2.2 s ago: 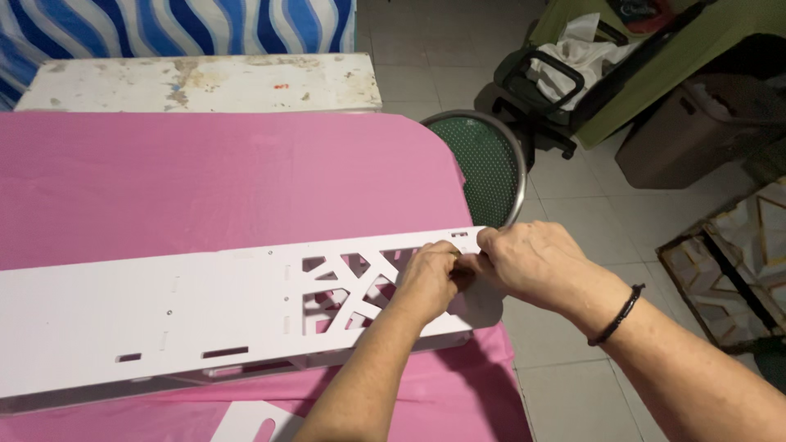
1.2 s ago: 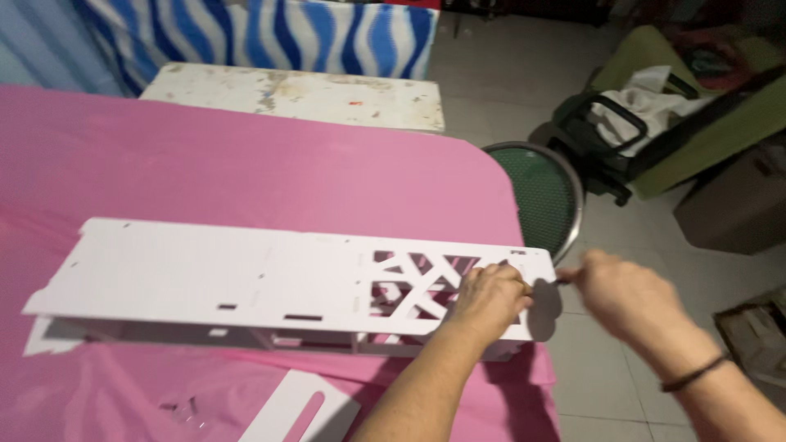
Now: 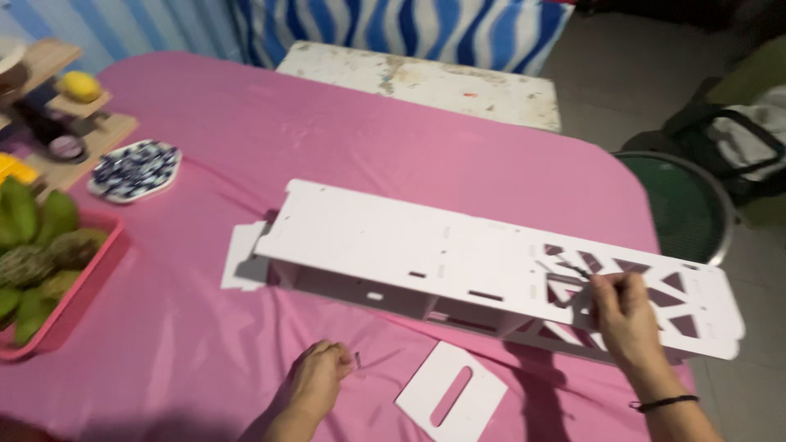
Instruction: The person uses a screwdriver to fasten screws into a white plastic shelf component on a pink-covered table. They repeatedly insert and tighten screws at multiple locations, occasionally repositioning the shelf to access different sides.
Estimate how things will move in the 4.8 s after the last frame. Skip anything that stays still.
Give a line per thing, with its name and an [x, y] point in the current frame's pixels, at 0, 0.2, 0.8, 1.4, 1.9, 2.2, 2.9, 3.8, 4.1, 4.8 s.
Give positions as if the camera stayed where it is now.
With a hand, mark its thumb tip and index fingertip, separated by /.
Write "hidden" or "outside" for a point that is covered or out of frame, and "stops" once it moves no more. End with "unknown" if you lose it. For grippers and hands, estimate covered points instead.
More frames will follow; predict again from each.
small black screwdriver: [585, 274] [577, 275] [584, 282] [753, 322] [731, 302] [689, 268] [662, 245] [643, 240] [626, 241] [662, 240]
left hand: [347, 368]/[346, 362] [347, 368]/[348, 359] [354, 343]/[351, 335] [604, 257]/[605, 256] [623, 253]/[622, 252] [615, 258]/[614, 255] [621, 260]/[616, 257] [575, 263]/[589, 255] [584, 262]/[594, 252] [613, 258]/[609, 253]
right hand: [596, 279]/[600, 292] [596, 282]/[598, 293] [598, 287]/[599, 294] [783, 334]/[769, 340] [757, 311]/[748, 317] [703, 271]/[700, 272] [668, 248]/[667, 241] [666, 240]/[654, 226] [636, 242]/[651, 233] [668, 239]/[670, 236]

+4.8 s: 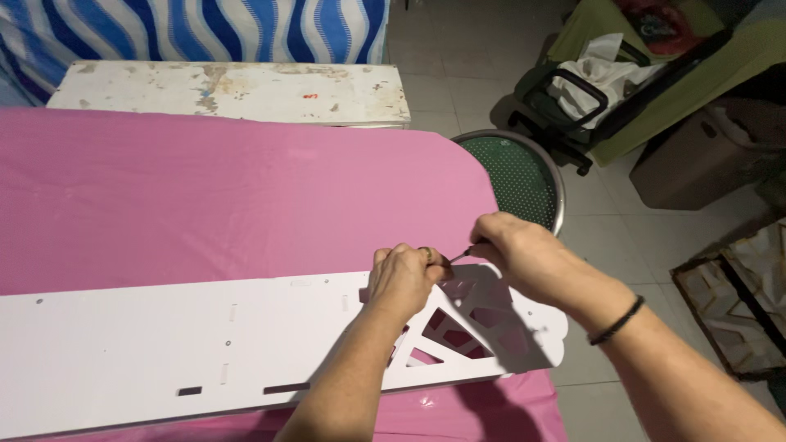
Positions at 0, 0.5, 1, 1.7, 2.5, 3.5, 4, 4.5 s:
small black screwdriver: [472, 249] [460, 253] [460, 251] [452, 257] [453, 255] [449, 256] [451, 254] [445, 254]
left hand: [441, 270]/[440, 263] [428, 275]/[436, 262] [426, 276]/[429, 265] [419, 278]/[428, 264] [414, 276]/[429, 269] [414, 284]/[434, 268] [412, 279]/[425, 271] [420, 287]/[429, 262]
right hand: [475, 249]/[479, 243] [466, 255]/[466, 251] [460, 255]/[461, 250] [476, 249]/[454, 258] [483, 256]/[460, 240] [465, 254]/[457, 242] [473, 250]/[459, 235] [454, 253]/[450, 235]

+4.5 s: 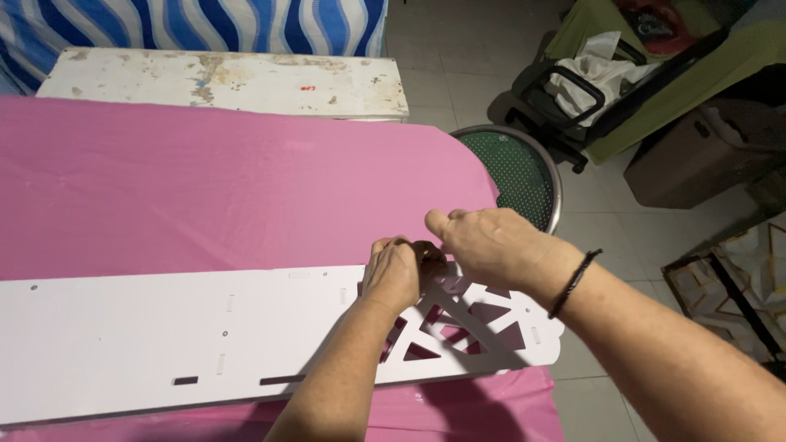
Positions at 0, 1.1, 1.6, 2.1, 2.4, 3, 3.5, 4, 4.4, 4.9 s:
left hand: [417, 282]/[426, 257] [405, 270]/[417, 261] [416, 265]/[422, 256] [430, 264]/[434, 253] [430, 265]/[436, 255] [415, 263]/[431, 249] [430, 262]/[431, 254] [418, 258]/[433, 252] [418, 261]/[432, 251] [428, 261]/[430, 253]
right hand: [453, 248]/[449, 229] [442, 248]/[450, 231] [451, 239]/[469, 226] [446, 242]/[452, 230] [460, 241]/[454, 228] [463, 230]/[454, 225] [463, 241]/[446, 224] [449, 234]/[440, 221] [445, 242]/[446, 226] [438, 237]/[453, 223]

